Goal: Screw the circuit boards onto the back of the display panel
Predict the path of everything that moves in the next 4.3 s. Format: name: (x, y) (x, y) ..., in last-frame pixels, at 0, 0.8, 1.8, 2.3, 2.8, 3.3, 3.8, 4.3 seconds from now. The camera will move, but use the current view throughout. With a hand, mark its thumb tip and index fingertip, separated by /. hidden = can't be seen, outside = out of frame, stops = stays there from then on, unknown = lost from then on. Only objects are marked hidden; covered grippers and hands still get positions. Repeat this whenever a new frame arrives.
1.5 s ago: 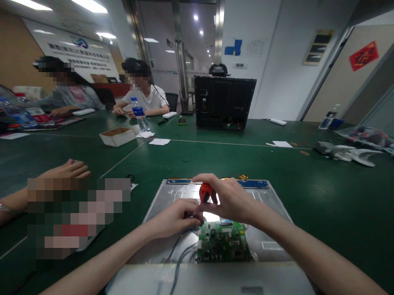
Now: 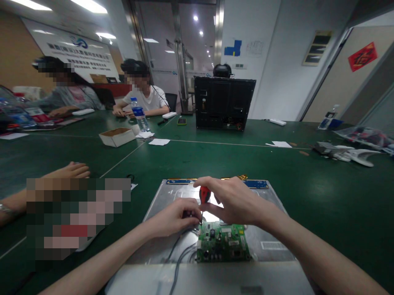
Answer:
right hand: (203, 205)/(193, 188) (205, 206)/(192, 192) (203, 206)/(197, 196) (205, 205)/(195, 191) (209, 204)/(196, 190) (211, 207)/(196, 190) (206, 206)/(195, 191) (210, 206)/(195, 190)

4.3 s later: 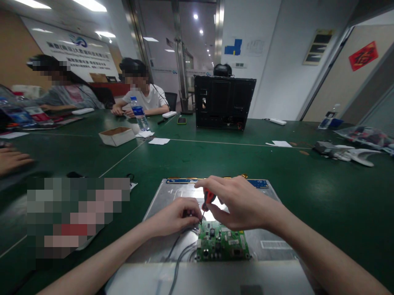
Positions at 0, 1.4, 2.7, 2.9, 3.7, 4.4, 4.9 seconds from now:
right hand: (210, 205)/(195, 189) (208, 205)/(197, 191) (205, 206)/(199, 190) (209, 205)/(199, 189) (203, 205)/(197, 191) (208, 207)/(198, 192) (206, 204)/(201, 194)

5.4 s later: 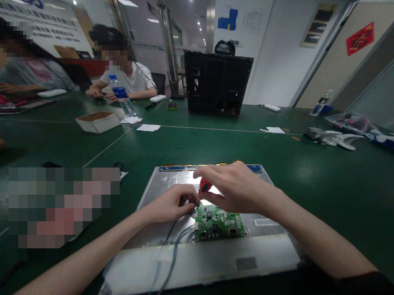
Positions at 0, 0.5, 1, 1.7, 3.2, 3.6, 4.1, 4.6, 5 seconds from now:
right hand: (200, 192)/(196, 181) (203, 193)/(201, 183) (206, 196)/(201, 189) (201, 194)/(199, 185) (204, 196)/(196, 186) (204, 195)/(199, 186) (204, 196)/(200, 186) (209, 191)/(203, 183) (202, 192)/(198, 180)

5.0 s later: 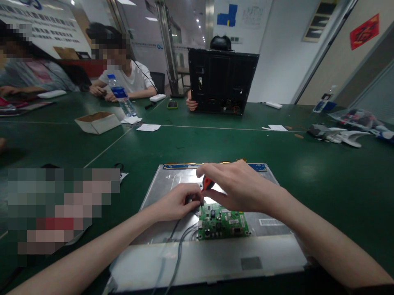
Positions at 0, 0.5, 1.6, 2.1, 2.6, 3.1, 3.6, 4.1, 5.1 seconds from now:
right hand: (204, 192)/(199, 180) (201, 194)/(201, 182) (204, 193)/(203, 183) stops

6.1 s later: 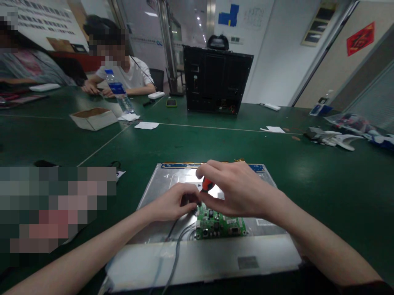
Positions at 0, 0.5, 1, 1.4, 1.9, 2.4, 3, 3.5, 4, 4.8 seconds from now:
right hand: (201, 193)/(201, 184) (194, 186)/(197, 178) (202, 183)/(204, 179) (206, 185)/(207, 179) (204, 185)/(206, 177) (201, 186)/(207, 179) (205, 187)/(205, 178) (203, 190)/(204, 180) stops

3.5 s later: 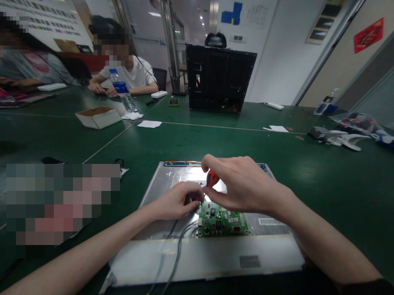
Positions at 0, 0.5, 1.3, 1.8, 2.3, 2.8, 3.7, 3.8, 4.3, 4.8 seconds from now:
orange and black screwdriver: (211, 180) (212, 179) (211, 181) (211, 179) (211, 180) (217, 174) (227, 167) (227, 167) (225, 169) (233, 174)
left hand: (198, 203)/(201, 203) (199, 204)/(202, 204) (199, 203)/(201, 203) (200, 203)/(201, 204) (200, 203)/(201, 203) (201, 204)/(200, 204) (192, 185)/(192, 186) (191, 185)/(191, 189) (196, 188)/(196, 191) (193, 204)/(196, 208)
right hand: (206, 187)/(206, 177) (206, 185)/(207, 178) (206, 187)/(205, 178) (205, 182)/(204, 175) (205, 184)/(205, 176) (210, 178)/(209, 169) (220, 169)/(221, 160) (220, 171)/(221, 161) (217, 174)/(218, 164) (227, 180)/(225, 171)

